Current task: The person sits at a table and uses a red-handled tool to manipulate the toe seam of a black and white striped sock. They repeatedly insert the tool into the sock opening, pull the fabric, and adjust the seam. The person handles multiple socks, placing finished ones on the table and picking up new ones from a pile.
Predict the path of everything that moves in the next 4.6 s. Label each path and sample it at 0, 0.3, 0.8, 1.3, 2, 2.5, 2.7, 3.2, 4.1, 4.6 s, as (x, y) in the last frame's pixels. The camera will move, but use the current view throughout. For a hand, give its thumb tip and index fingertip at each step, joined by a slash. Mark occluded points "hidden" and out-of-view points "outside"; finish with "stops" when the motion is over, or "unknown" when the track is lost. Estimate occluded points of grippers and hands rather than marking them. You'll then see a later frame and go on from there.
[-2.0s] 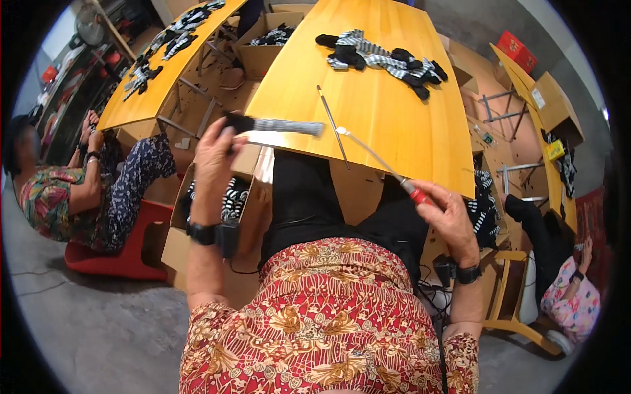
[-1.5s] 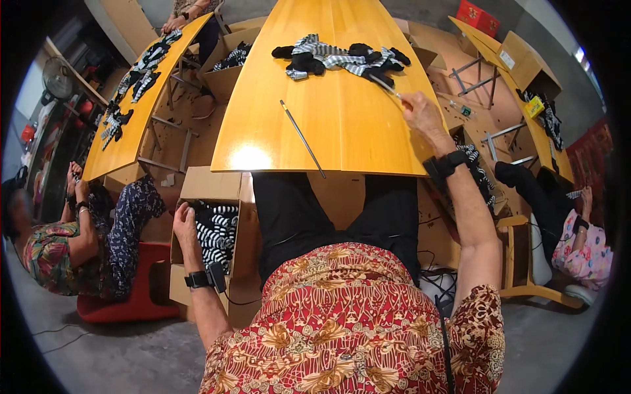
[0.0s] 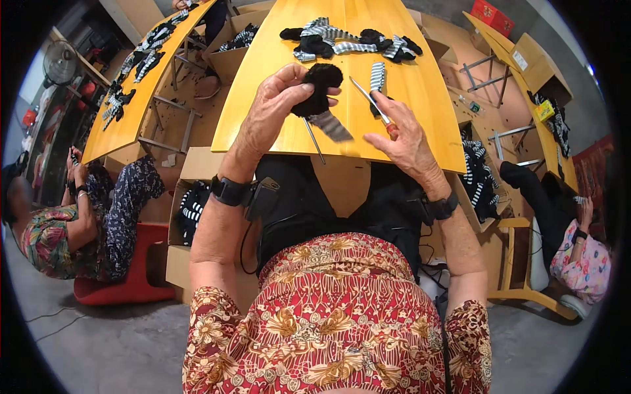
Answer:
black and white striped sock: (317, 106) (329, 112) (338, 132) (339, 132) (340, 135) (341, 137) (342, 137) (338, 138) (342, 138) (334, 132)
left hand: (310, 84)/(320, 80) (314, 81)/(324, 76) (345, 151)/(345, 143) (348, 154)/(347, 151) (350, 165)/(346, 155) (349, 168)/(343, 161) (351, 167)/(348, 159) (344, 158)/(347, 159) (345, 151)/(345, 155) (348, 156)/(350, 157)
right hand: (371, 134)/(378, 94) (356, 159)/(350, 156) (367, 158)/(363, 153) (360, 157)/(355, 150) (356, 159)/(354, 155) (355, 162)/(355, 163) (356, 159)/(357, 162) (352, 161)/(354, 162) (359, 163)/(361, 162) (356, 158)/(356, 155)

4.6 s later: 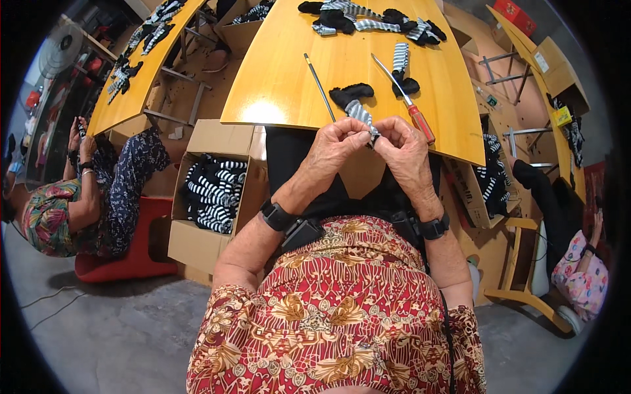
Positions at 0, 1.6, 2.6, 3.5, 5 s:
left hand: (369, 134)/(371, 135) (351, 126)/(357, 123) (360, 124)/(362, 125) (364, 112)/(364, 115) (363, 106)/(356, 106)
right hand: (376, 137)/(377, 134) (368, 134)/(370, 131) (381, 122)/(379, 120) (381, 116)/(377, 117) (379, 116)/(379, 108)

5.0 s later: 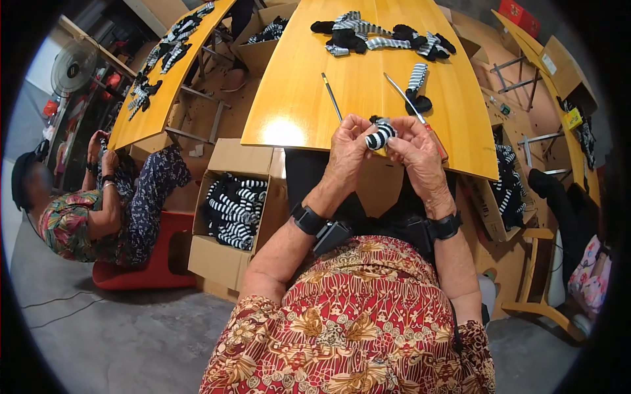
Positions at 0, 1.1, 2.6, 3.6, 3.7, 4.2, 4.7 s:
black and white striped sock: (380, 134) (387, 135) (383, 143) (388, 127) (389, 127) (389, 134) (400, 143)
left hand: (376, 127)/(370, 127) (383, 135)/(380, 136) (379, 134)/(378, 136) (377, 125)/(382, 124) (375, 125)/(380, 122) (376, 126)/(376, 123) (388, 141)/(389, 134)
right hand: (393, 136)/(392, 128) (400, 135)/(401, 134) (394, 137)/(395, 136) (398, 122)/(400, 125) (397, 124)/(399, 126) (397, 124)/(397, 130) (406, 126)/(407, 132)

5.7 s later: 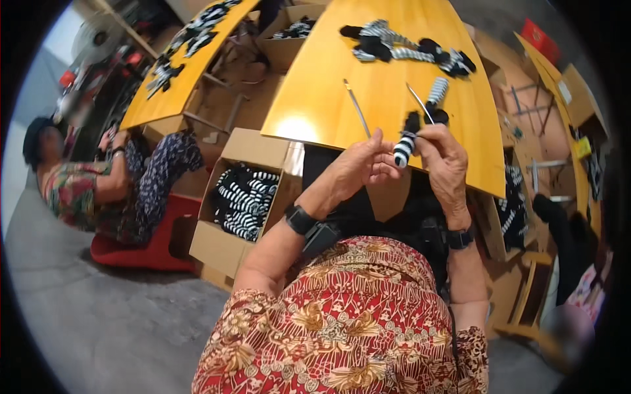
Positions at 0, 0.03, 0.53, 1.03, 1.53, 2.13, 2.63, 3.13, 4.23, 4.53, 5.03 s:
black and white striped sock: (406, 141) (403, 143) (408, 149) (408, 148) (397, 146) (398, 149) (403, 161) (401, 158) (408, 156) (399, 156) (396, 164)
left hand: (384, 131)/(399, 146) (383, 131)/(402, 149) (396, 151)/(402, 135) (392, 150)/(395, 134) (395, 151)/(391, 131) (392, 147)/(392, 148) (396, 162)/(391, 163) (398, 151)/(394, 157) (398, 162)/(397, 160) (393, 160)/(390, 160) (396, 137)/(402, 134)
right hand: (421, 141)/(421, 140) (418, 142)/(419, 139) (424, 139)/(415, 143) (409, 153)/(412, 148) (410, 150)/(409, 146) (412, 158)/(415, 150) (413, 161)/(416, 159) (412, 161)/(414, 158) (415, 156)/(418, 146) (406, 156)/(407, 147) (407, 163)/(411, 159)

